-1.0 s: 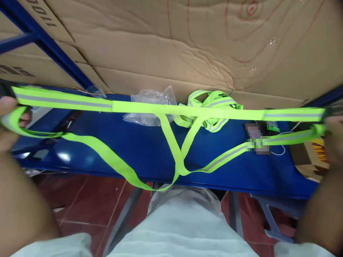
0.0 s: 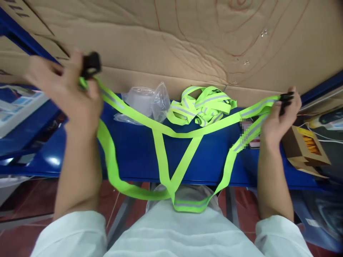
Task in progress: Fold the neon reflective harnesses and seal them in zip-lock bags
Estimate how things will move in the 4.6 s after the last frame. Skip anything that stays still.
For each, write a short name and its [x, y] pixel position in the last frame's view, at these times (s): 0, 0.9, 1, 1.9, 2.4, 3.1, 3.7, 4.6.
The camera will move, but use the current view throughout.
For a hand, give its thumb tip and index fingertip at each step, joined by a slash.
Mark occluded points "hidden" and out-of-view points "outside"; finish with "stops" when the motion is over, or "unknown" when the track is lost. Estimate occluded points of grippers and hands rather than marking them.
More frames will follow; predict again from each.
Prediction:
neon yellow reflective harness: [180, 146] [186, 152] [187, 153] [186, 149] stops
left hand: [94, 77]/[74, 53] [185, 137]/[188, 122] [194, 143]/[192, 124] [189, 131]/[186, 141] [193, 136]/[184, 142] [188, 130]/[190, 131] [194, 145]/[190, 138] [195, 142]/[191, 136]
right hand: [279, 103]/[289, 86] [201, 135]/[196, 118] [201, 134]/[197, 113] [194, 145]/[192, 123] [193, 136]/[189, 139] [197, 132]/[196, 130] [191, 142]/[187, 137] [192, 144]/[194, 137]

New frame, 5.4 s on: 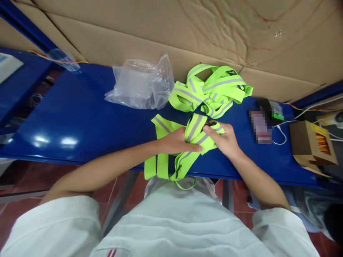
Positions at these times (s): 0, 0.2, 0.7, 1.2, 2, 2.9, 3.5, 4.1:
neon yellow reflective harness: [194, 140] [196, 141] [197, 146] [200, 145] [201, 142] [201, 144] [201, 142] [206, 139]
left hand: [204, 150]/[204, 139] [203, 157]/[207, 146] [199, 161]/[203, 159] [207, 157]/[208, 155] [209, 143]/[205, 150] [206, 156]/[205, 158] [208, 156]/[211, 149] [206, 163]/[211, 146]
right hand: [203, 128]/[206, 134] [205, 127]/[209, 135] [204, 138]/[204, 135] [208, 130]/[206, 127] [214, 127]/[214, 124] [204, 129]/[200, 127] [196, 137]/[197, 129] [208, 130]/[210, 124]

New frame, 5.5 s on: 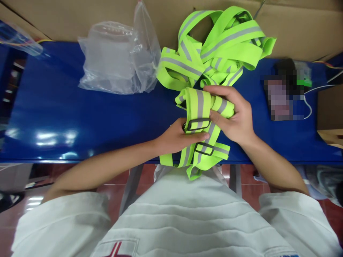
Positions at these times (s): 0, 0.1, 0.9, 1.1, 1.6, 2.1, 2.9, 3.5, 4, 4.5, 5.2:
left hand: [213, 136]/[207, 131] [212, 138]/[206, 130] [211, 140]/[207, 130] [212, 127]/[208, 119] [204, 113]/[189, 125] [204, 110]/[203, 126] [210, 133]/[204, 119] [207, 141]/[208, 127] [207, 145]/[209, 132] [208, 148]/[205, 140] [201, 151]/[208, 142]
right hand: [206, 111]/[203, 91] [204, 113]/[200, 96] [207, 115]/[203, 95] [208, 110]/[206, 92] [203, 112]/[199, 96] [202, 114]/[197, 95] [209, 103]/[199, 93] [202, 116]/[194, 100] [199, 119]/[194, 104] [218, 97]/[205, 95] [215, 95]/[209, 98]

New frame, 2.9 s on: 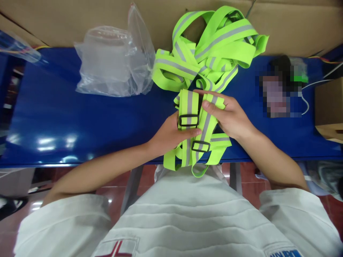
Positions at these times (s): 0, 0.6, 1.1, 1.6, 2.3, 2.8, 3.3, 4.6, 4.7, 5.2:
neon yellow reflective harness: [196, 123] [195, 126] [198, 128] [202, 118] [202, 121] [204, 123] [195, 129] [197, 123] [192, 124] [193, 127]
left hand: [206, 132]/[200, 118] [203, 140]/[205, 126] [203, 144]/[206, 131] [204, 147]/[202, 139] [197, 149]/[204, 141] [200, 155]/[207, 148] [199, 145]/[206, 145] [198, 147]/[204, 142] [198, 144]/[201, 143] [200, 146]/[205, 141]
right hand: [202, 102]/[194, 93] [196, 115]/[188, 100] [194, 118]/[189, 103] [211, 96]/[199, 94] [209, 94]/[204, 97] [206, 97]/[199, 103] [200, 112]/[188, 111] [201, 109]/[190, 109] [199, 108]/[193, 98] [187, 134]/[182, 104]

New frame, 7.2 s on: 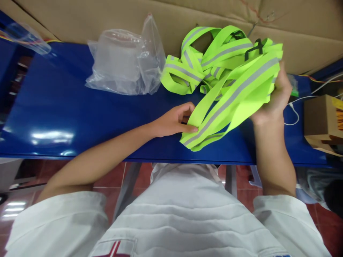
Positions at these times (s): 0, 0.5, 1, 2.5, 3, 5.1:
neon yellow reflective harness: [238, 93] [242, 88] [227, 99] [207, 118] [205, 124] [230, 96]
left hand: [199, 133]/[193, 120] [193, 125]/[198, 106] [202, 126]/[194, 103] [207, 137]/[207, 117] [205, 146]/[208, 136] [214, 152]/[210, 140]

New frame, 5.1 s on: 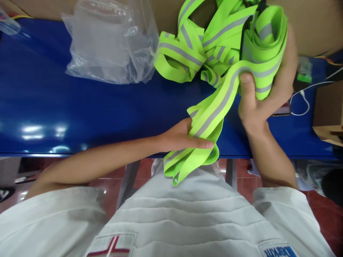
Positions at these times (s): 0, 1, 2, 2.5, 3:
neon yellow reflective harness: [238, 82] [223, 89] [208, 107] [198, 108] [204, 110]
right hand: [242, 78]/[278, 28] [255, 62]/[237, 70] [217, 88]/[203, 97] [198, 122]/[198, 90] [196, 116]/[200, 90]

